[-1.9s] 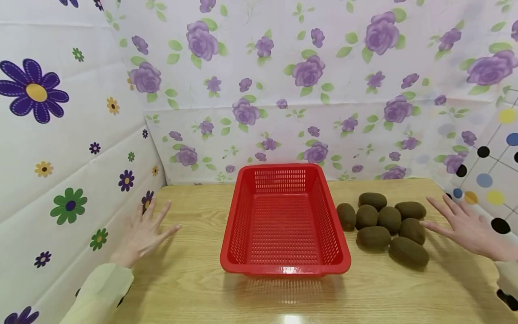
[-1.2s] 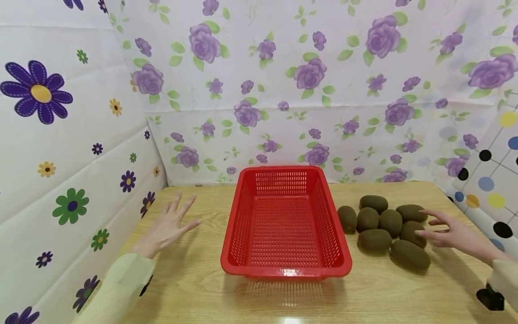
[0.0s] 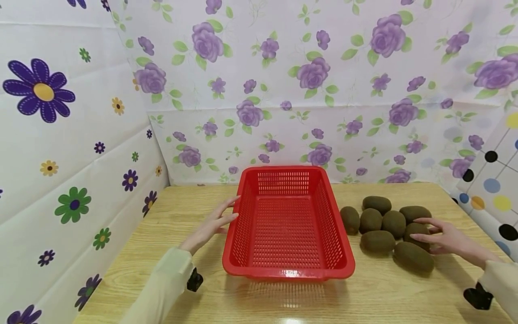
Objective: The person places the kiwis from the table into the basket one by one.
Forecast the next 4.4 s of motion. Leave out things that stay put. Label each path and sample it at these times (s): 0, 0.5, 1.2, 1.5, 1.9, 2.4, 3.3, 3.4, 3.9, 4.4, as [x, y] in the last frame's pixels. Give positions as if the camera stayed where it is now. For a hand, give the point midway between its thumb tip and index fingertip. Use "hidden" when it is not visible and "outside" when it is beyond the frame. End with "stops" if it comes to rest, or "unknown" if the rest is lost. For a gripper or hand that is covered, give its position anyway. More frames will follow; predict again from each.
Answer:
brown kiwi: [417, 236] [417, 236] [424, 233] [425, 228] [418, 221] [396, 212] [335, 192] [327, 191] [293, 191] [268, 212]
right hand: [406, 228] [407, 228] [414, 222] [415, 217] [411, 210] [393, 200] [330, 183] [323, 182] [289, 182] [263, 203]

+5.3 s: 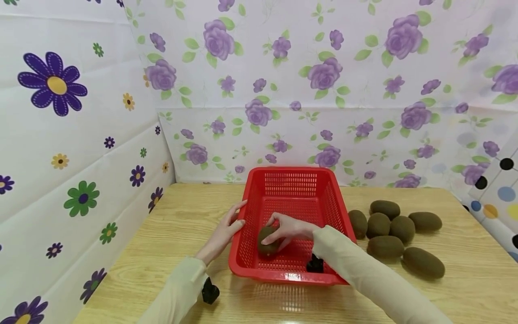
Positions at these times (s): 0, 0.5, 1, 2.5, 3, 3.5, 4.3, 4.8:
brown kiwi: [269, 240] [267, 247] [265, 250] stops
right hand: [263, 231] [261, 235] [260, 239] [363, 193] [395, 211] [412, 233] [411, 245] [411, 249]

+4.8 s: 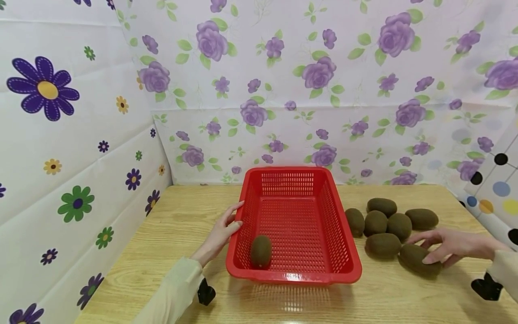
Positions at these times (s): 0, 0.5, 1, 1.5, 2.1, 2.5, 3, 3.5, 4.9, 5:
brown kiwi: [420, 259] [427, 257] [419, 238] [385, 219] [344, 213] [313, 218] [292, 237] [287, 252] [287, 259] [287, 259]
right hand: [408, 246] [415, 244] [410, 226] [378, 208] [335, 205] [304, 212] [283, 231] [278, 245] [296, 223] [302, 219]

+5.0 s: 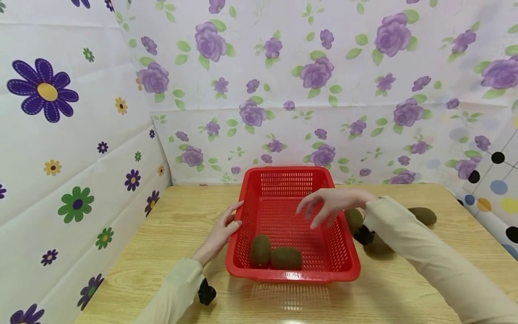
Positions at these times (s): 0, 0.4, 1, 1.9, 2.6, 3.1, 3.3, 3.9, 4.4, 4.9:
brown kiwi: [378, 247] [378, 247] [378, 247] [378, 247] [383, 247] [385, 248] [387, 243] [379, 216] [358, 201] [321, 202]
right hand: [301, 218] [329, 205] [366, 219] [376, 232] [373, 241] [375, 241] [378, 236] [372, 208] [351, 194] [314, 196]

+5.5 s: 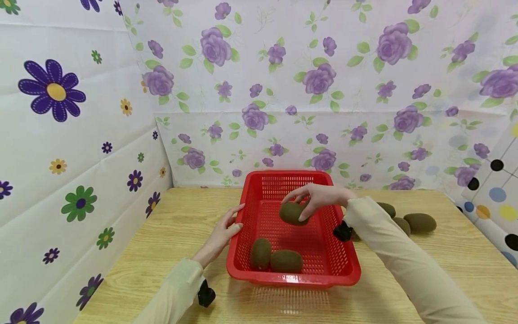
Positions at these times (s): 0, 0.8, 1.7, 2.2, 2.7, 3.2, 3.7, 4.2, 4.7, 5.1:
brown kiwi: [295, 213] [284, 233] [287, 240] stops
right hand: [287, 209] [277, 228] [280, 235] [280, 232] [282, 221] [304, 204] [345, 197] [379, 205] [395, 215] [397, 221]

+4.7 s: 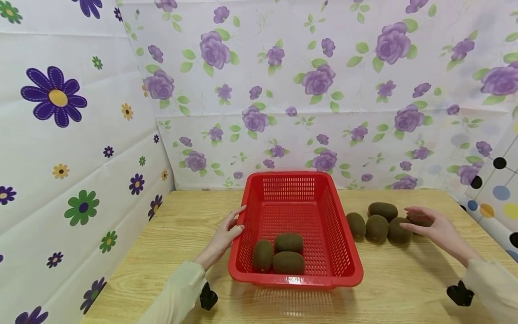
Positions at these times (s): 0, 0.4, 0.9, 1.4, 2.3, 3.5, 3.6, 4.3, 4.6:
brown kiwi: [400, 230] [400, 230] [400, 230] [401, 230] [403, 226] [358, 190] [351, 188] [305, 185] [292, 188]
right hand: [397, 215] [399, 221] [397, 224] [391, 225] [396, 221] [354, 186] [348, 184] [301, 181] [287, 185]

